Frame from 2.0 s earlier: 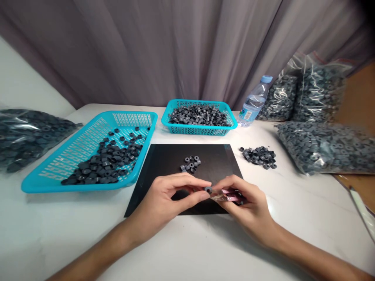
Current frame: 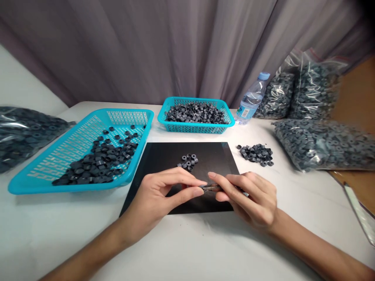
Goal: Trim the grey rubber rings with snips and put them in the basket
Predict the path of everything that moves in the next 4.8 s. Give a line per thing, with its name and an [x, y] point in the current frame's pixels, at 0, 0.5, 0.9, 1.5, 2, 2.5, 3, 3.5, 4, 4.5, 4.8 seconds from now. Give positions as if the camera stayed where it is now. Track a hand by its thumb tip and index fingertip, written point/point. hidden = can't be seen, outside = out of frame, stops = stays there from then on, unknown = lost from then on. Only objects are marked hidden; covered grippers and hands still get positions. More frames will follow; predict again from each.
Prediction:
pink-handled metal snips: [217, 188] [218, 190] [217, 190] [217, 191] [217, 192] [218, 193] [220, 193] [218, 190] [217, 189] [223, 173] [220, 165]
grey rubber ring: [204, 188] [204, 191] [204, 191] [205, 193] [206, 194] [207, 197] [208, 197] [205, 193] [205, 191] [201, 186] [158, 143]
left hand: [200, 191]/[206, 188] [203, 193]/[207, 193] [203, 194]/[208, 195] [203, 195]/[208, 193] [203, 197]/[207, 195] [205, 198]/[211, 196] [206, 200]/[210, 196] [204, 195]/[208, 189] [204, 195]/[209, 189] [199, 190]/[204, 184] [152, 151]/[156, 142]
right hand: [218, 193]/[210, 176] [221, 193]/[212, 179] [221, 193]/[215, 179] [221, 196]/[215, 180] [221, 195]/[214, 179] [220, 196]/[214, 182] [223, 197]/[215, 183] [222, 196]/[213, 175] [220, 193]/[215, 177] [227, 178]/[223, 159] [224, 171]/[219, 152]

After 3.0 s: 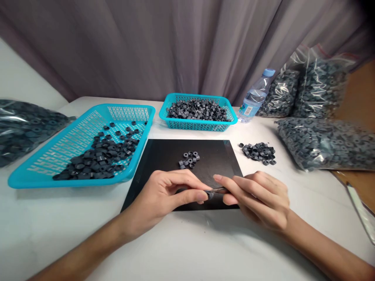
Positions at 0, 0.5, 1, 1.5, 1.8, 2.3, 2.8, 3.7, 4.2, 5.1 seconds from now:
pink-handled metal snips: [223, 190] [220, 187] [219, 186] [226, 170] [223, 163] [211, 163] [210, 164] [225, 150] [218, 156] [216, 160]
grey rubber ring: [210, 194] [207, 190] [207, 188] [203, 183] [160, 138] hidden hidden hidden hidden hidden
left hand: [208, 196]/[213, 193] [206, 192]/[210, 186] [207, 192]/[211, 186] [201, 187]/[206, 181] [154, 146]/[158, 138] [129, 135]/[132, 126] [186, 151]/[190, 157] [192, 158]/[201, 158] [199, 170]/[203, 164] [200, 166]/[205, 165]
right hand: [226, 195]/[218, 180] [225, 193]/[216, 172] [222, 191]/[217, 174] [230, 175]/[227, 156] [227, 169]/[222, 149] [218, 168]/[210, 157] [216, 169]/[209, 159] [221, 158]/[220, 145] [221, 160]/[215, 153] [220, 164]/[212, 164]

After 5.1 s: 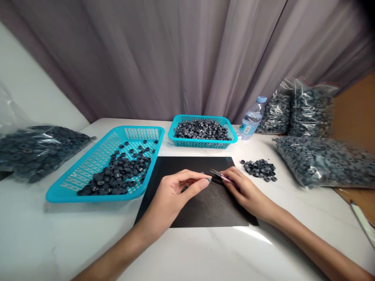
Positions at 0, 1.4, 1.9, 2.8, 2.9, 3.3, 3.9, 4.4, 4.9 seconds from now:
grey rubber ring: hidden hidden hidden [213, 190] [213, 190] [214, 192] [214, 188] [211, 185] [169, 152]
left hand: [209, 183]/[212, 182] [131, 140]/[130, 136] [214, 201]/[220, 185] [214, 193]/[213, 191] [216, 196]/[214, 192] [217, 197]/[216, 193] [213, 188]/[217, 185] [214, 191]/[216, 184] [169, 156]/[167, 146]
right hand: [226, 180]/[218, 179] [226, 178]/[219, 179] [220, 189]/[213, 185] [218, 188]/[212, 186] [218, 189]/[211, 186] [217, 192]/[212, 189] [218, 188]/[215, 189] [223, 180]/[218, 186] [220, 181]/[217, 189]

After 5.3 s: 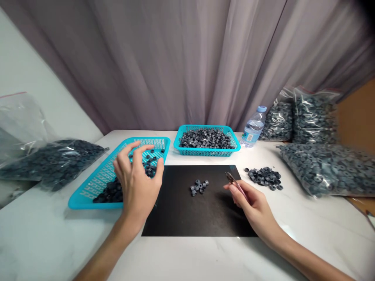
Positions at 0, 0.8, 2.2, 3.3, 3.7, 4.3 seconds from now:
grey rubber ring: hidden hidden [196, 176] [217, 196] stops
left hand: [159, 158]/[153, 148] [186, 190]/[207, 178] [194, 181]/[198, 174] [219, 201]/[215, 189] [218, 200]/[221, 190] [217, 203]/[226, 194]
right hand: [231, 187]/[225, 191] [232, 189]/[227, 197] [230, 191]/[225, 198] [230, 193]/[227, 200] [229, 193]/[234, 207] [229, 192]/[237, 207]

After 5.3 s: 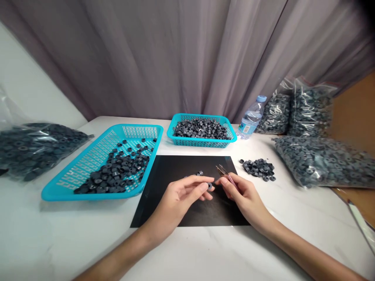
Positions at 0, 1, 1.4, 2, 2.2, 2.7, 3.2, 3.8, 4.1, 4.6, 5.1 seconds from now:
grey rubber ring: [210, 187] [211, 186] [211, 188] [211, 190] [211, 189] [206, 180] hidden hidden hidden hidden hidden
left hand: [209, 185]/[215, 182] [211, 185]/[215, 192] [211, 188]/[200, 199] [201, 177]/[213, 185] [209, 188]/[216, 185] [206, 180]/[210, 179] [137, 141]/[131, 133] [185, 181]/[193, 179] [186, 181]/[191, 179] [184, 180]/[186, 180] [183, 183]/[191, 179]

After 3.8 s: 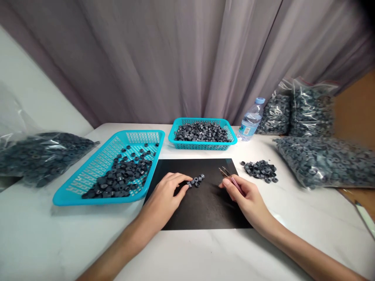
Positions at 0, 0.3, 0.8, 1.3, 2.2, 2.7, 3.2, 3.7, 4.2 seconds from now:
grey rubber ring: [189, 185] [189, 184] [186, 181] [184, 184] [197, 180] [207, 190] [204, 187] [205, 184] [202, 183]
left hand: [187, 184]/[195, 182] [188, 184]/[193, 182] [186, 183]/[188, 183] [186, 186]/[193, 182] [196, 185]/[199, 178] [212, 198]/[212, 187] [210, 193]/[208, 185] [205, 186]/[208, 184] [204, 183]/[205, 185]
right hand: [225, 180]/[223, 192] [224, 180]/[223, 192] [224, 181]/[223, 192] [224, 182]/[225, 194] [224, 182]/[224, 193] [223, 183]/[233, 197] stops

